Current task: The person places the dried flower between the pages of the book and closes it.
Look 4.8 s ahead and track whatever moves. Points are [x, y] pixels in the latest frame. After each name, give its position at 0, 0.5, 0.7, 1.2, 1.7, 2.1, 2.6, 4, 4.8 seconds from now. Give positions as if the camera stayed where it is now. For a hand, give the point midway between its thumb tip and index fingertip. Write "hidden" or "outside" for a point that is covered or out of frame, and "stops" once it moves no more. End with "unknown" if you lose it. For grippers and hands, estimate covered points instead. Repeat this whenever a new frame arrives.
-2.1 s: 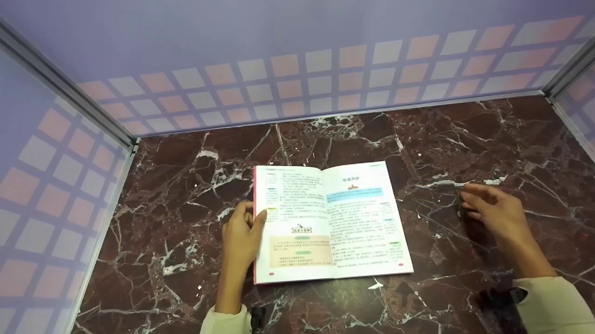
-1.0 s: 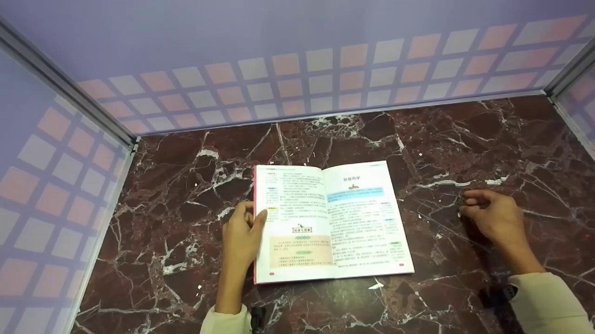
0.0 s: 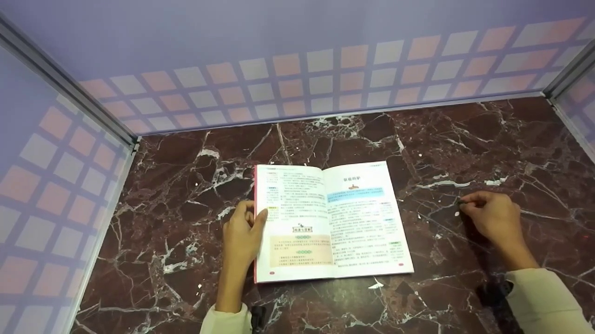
dried flower sprig: [465, 214] [460, 214] [456, 214] [447, 213] [441, 213] [432, 213] [424, 214] [393, 216] [380, 218]
right hand: [457, 199] [450, 198] [446, 196] [438, 194] [432, 195] [424, 195] [415, 195] [384, 202] [372, 205]

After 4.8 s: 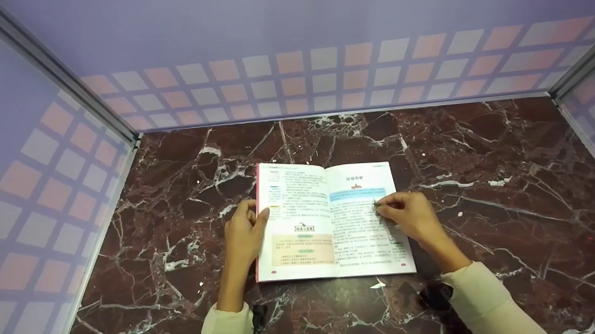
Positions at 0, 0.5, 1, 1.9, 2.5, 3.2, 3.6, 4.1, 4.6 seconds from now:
dried flower sprig: [383, 218] [373, 220] stops
right hand: [375, 204] [365, 207] [361, 208] [371, 200] [375, 199] [400, 192] [417, 199] stops

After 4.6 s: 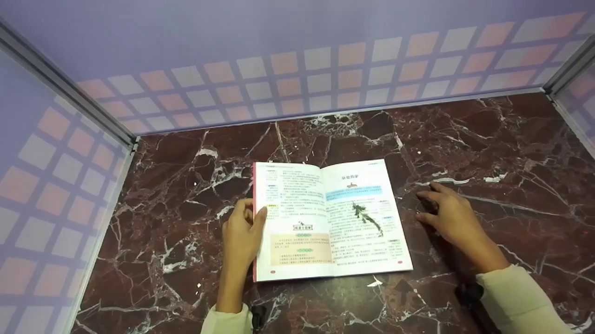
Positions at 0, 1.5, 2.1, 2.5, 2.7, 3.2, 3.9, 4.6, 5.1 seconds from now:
paperback book: [331, 220] [342, 214] [349, 213] [355, 213] [358, 213] stops
left hand: [259, 201] [287, 176] [303, 172] [315, 170] [322, 170] [338, 171] [355, 175] [374, 183] [383, 189]

